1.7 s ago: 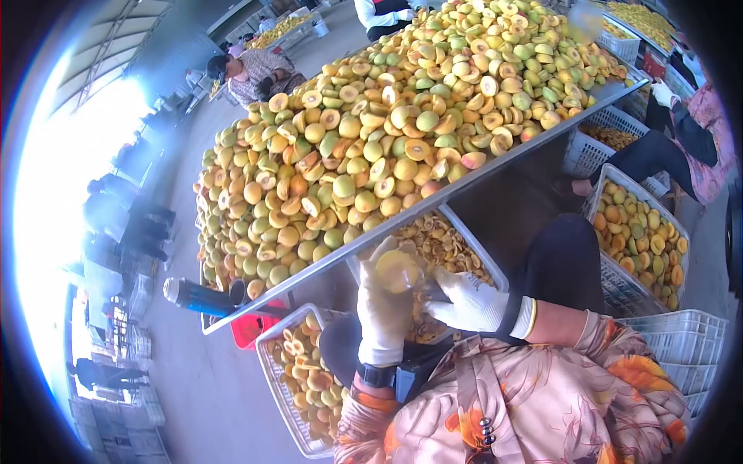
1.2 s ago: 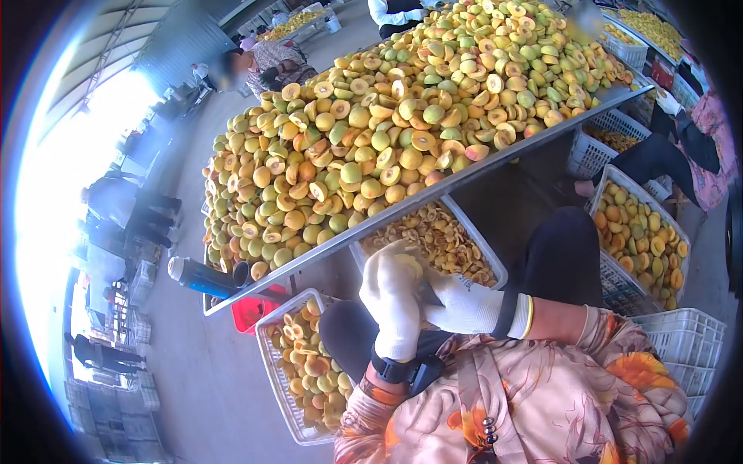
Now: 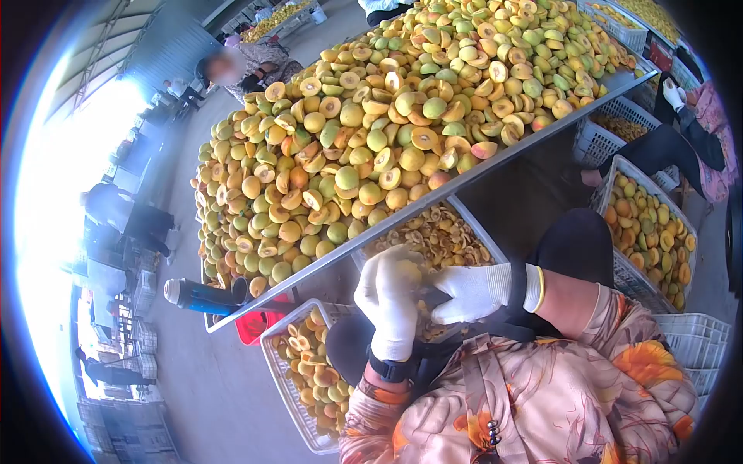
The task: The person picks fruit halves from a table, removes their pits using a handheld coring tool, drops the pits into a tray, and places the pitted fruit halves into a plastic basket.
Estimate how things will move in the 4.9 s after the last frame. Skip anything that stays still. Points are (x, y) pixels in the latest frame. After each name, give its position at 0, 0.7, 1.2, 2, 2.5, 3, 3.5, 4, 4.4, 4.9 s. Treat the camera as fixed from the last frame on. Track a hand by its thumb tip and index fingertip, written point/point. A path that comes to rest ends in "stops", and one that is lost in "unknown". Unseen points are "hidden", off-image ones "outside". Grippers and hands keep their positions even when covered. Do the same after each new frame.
metal coring tool with dark handle: (433, 296) (424, 303) (458, 296) (434, 250) (431, 297) (439, 307) (437, 296) (432, 315) (422, 306) (437, 287)
yellow peach half: hidden hidden hidden (348, 202) (398, 283) (411, 299) (408, 281) (410, 289) (401, 289) hidden
left hand: (386, 260)/(399, 250) (389, 265)/(403, 257) (317, 326)/(312, 327) (334, 194)/(343, 187) (373, 274)/(393, 248) (387, 290)/(407, 270) (415, 283)/(400, 247) (373, 263)/(410, 268) (362, 260)/(399, 263) (292, 320)/(299, 330)
right hand: (433, 318)/(408, 300) (434, 331)/(434, 327) (473, 301)/(472, 297) (436, 263)/(439, 246) (430, 314)/(430, 287) (445, 318)/(449, 296) (435, 317)/(430, 291) (433, 345)/(445, 345) (440, 323)/(449, 324) (442, 306)/(447, 298)

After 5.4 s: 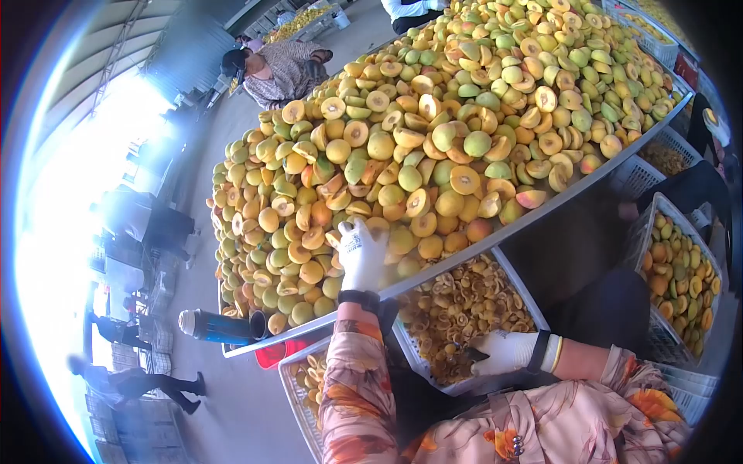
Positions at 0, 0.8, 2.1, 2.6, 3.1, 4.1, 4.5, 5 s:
metal coring tool with dark handle: (471, 353) (453, 381) (483, 356) (479, 338) (465, 368) (482, 393) (462, 379) (456, 384)
yellow peach half: (376, 229) (422, 371) hidden hidden hidden hidden hidden hidden
yellow peach half: hidden hidden hidden (400, 240) (438, 361) (457, 385) (451, 376) (431, 380)
left hand: (383, 235)/(358, 223) (405, 368)/(416, 337) (325, 355)/(312, 346) (409, 250)/(389, 223) (427, 361)/(440, 329) (439, 365)/(472, 362) (427, 373)/(444, 354) (394, 377)/(435, 367)
right hand: (474, 369)/(476, 353) (451, 395)/(449, 366) (485, 364)/(490, 354) (482, 347)/(483, 335) (461, 388)/(466, 363) (488, 416)/(485, 399) (458, 399)/(456, 380) (451, 401)/(443, 385)

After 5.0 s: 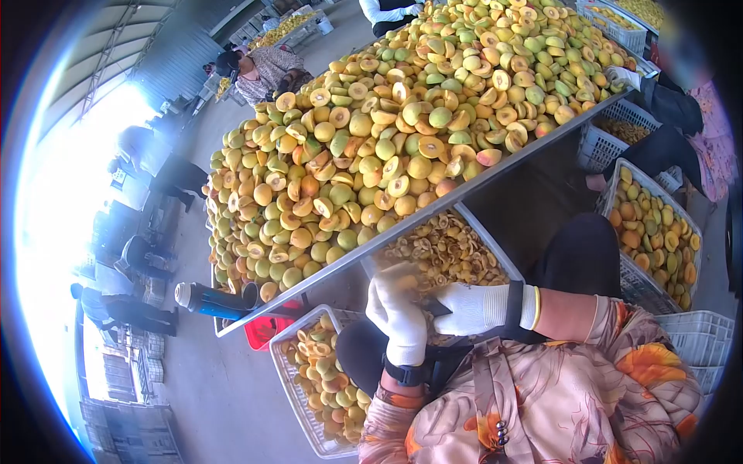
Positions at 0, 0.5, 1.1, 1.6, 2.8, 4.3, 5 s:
metal coring tool with dark handle: (432, 305) (429, 304) (439, 305) (428, 302) (461, 285) (442, 324) (447, 316)
yellow peach half: hidden hidden hidden hidden hidden (415, 307) (429, 293)
left hand: (372, 280)/(409, 277) (370, 278)/(403, 270) (394, 276)/(417, 285) (368, 278)/(401, 265) (310, 249)/(297, 226) (386, 294)/(408, 282) (421, 277)/(433, 265)
right hand: (429, 321)/(421, 309) (430, 319)/(426, 298) (443, 325)/(435, 322) (427, 314)/(424, 292) (469, 295)/(470, 291) (442, 339)/(445, 326) (469, 342)/(467, 345)

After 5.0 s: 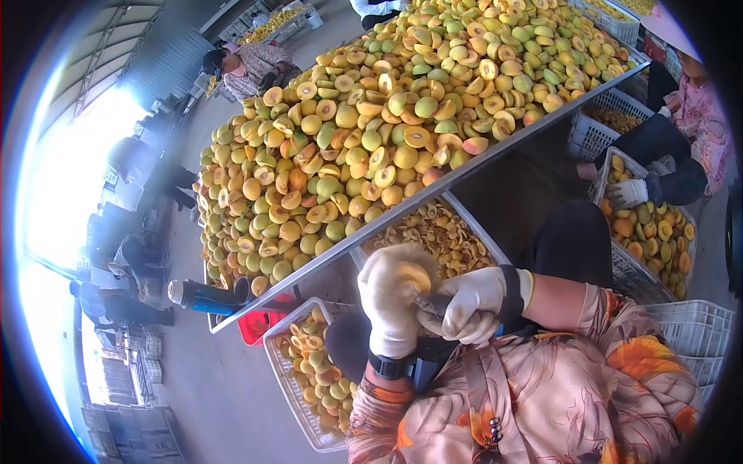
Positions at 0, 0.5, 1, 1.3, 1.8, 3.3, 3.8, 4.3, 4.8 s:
metal coring tool with dark handle: (430, 304) (448, 272) (443, 277) (442, 270) (431, 231) (426, 300) (437, 265) (435, 253) (438, 248)
yellow peach half: hidden hidden hidden (367, 188) (366, 203) (382, 277) hidden hidden hidden
left hand: (402, 263)/(415, 253) (298, 341)/(297, 344) (353, 198)/(339, 185) (376, 197)/(358, 184) (367, 206)/(357, 190) (349, 260)/(384, 247) (335, 223)/(326, 219) (349, 209)/(336, 207) (343, 205)/(335, 202)
right hand: (453, 330)/(451, 333) (456, 279)/(459, 269) (447, 282)/(449, 272) (444, 275)/(447, 269) (431, 253)/(434, 243) (458, 331)/(457, 329) (445, 273)/(446, 265) (438, 265)/(443, 260) (442, 259)/(444, 251)

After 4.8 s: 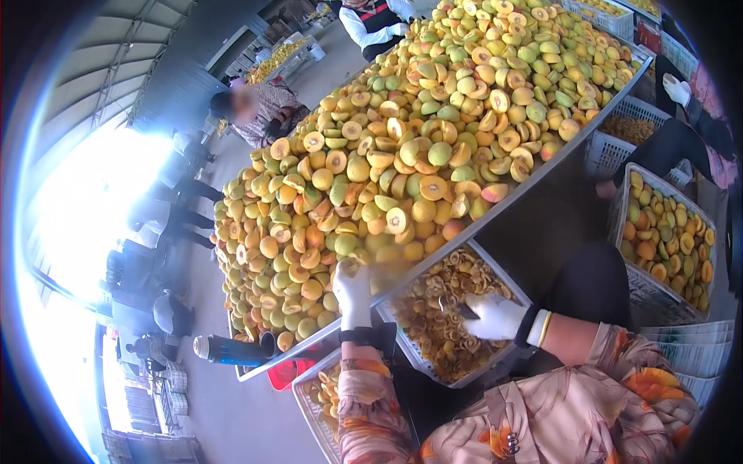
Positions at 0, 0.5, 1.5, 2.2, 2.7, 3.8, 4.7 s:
metal coring tool with dark handle: (462, 310) (467, 322) (464, 351) (455, 343) (441, 369) (446, 365) (474, 335)
yellow peach half: hidden (393, 240) (422, 361) (407, 357) (411, 363) (386, 360) hidden
left hand: (363, 267)/(355, 263) (404, 245)/(387, 235) (401, 354)/(419, 335) (390, 351)/(404, 331) (389, 363)/(399, 338) (351, 350)/(385, 334) (324, 311)/(310, 304)
right hand: (466, 322)/(468, 312) (467, 334)/(470, 323) (451, 371)/(455, 353) (457, 361)/(456, 344) (437, 381)/(436, 362) (466, 392)/(467, 392) (476, 342)/(480, 330)

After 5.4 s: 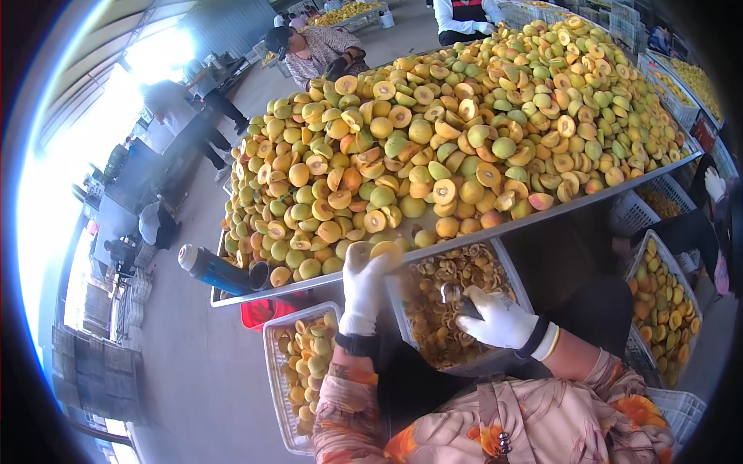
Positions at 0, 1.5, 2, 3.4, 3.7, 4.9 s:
metal coring tool with dark handle: (462, 303) (468, 356) (467, 360) (490, 303) (492, 333) (490, 354)
yellow peach half: (387, 254) (453, 336) (435, 327) hidden hidden hidden
yellow peach half: hidden hidden hidden (475, 278) (486, 307) (486, 328)
left hand: (383, 254)/(376, 243) (425, 329)/(452, 308) (408, 306)/(441, 304) (461, 264)/(468, 252) (469, 294)/(479, 278) (473, 303)/(491, 297)
right hand: (462, 320)/(466, 302) (462, 368)/(448, 342) (488, 396)/(483, 394) (486, 316)/(489, 295) (487, 345)/(490, 323) (489, 387)/(488, 384)

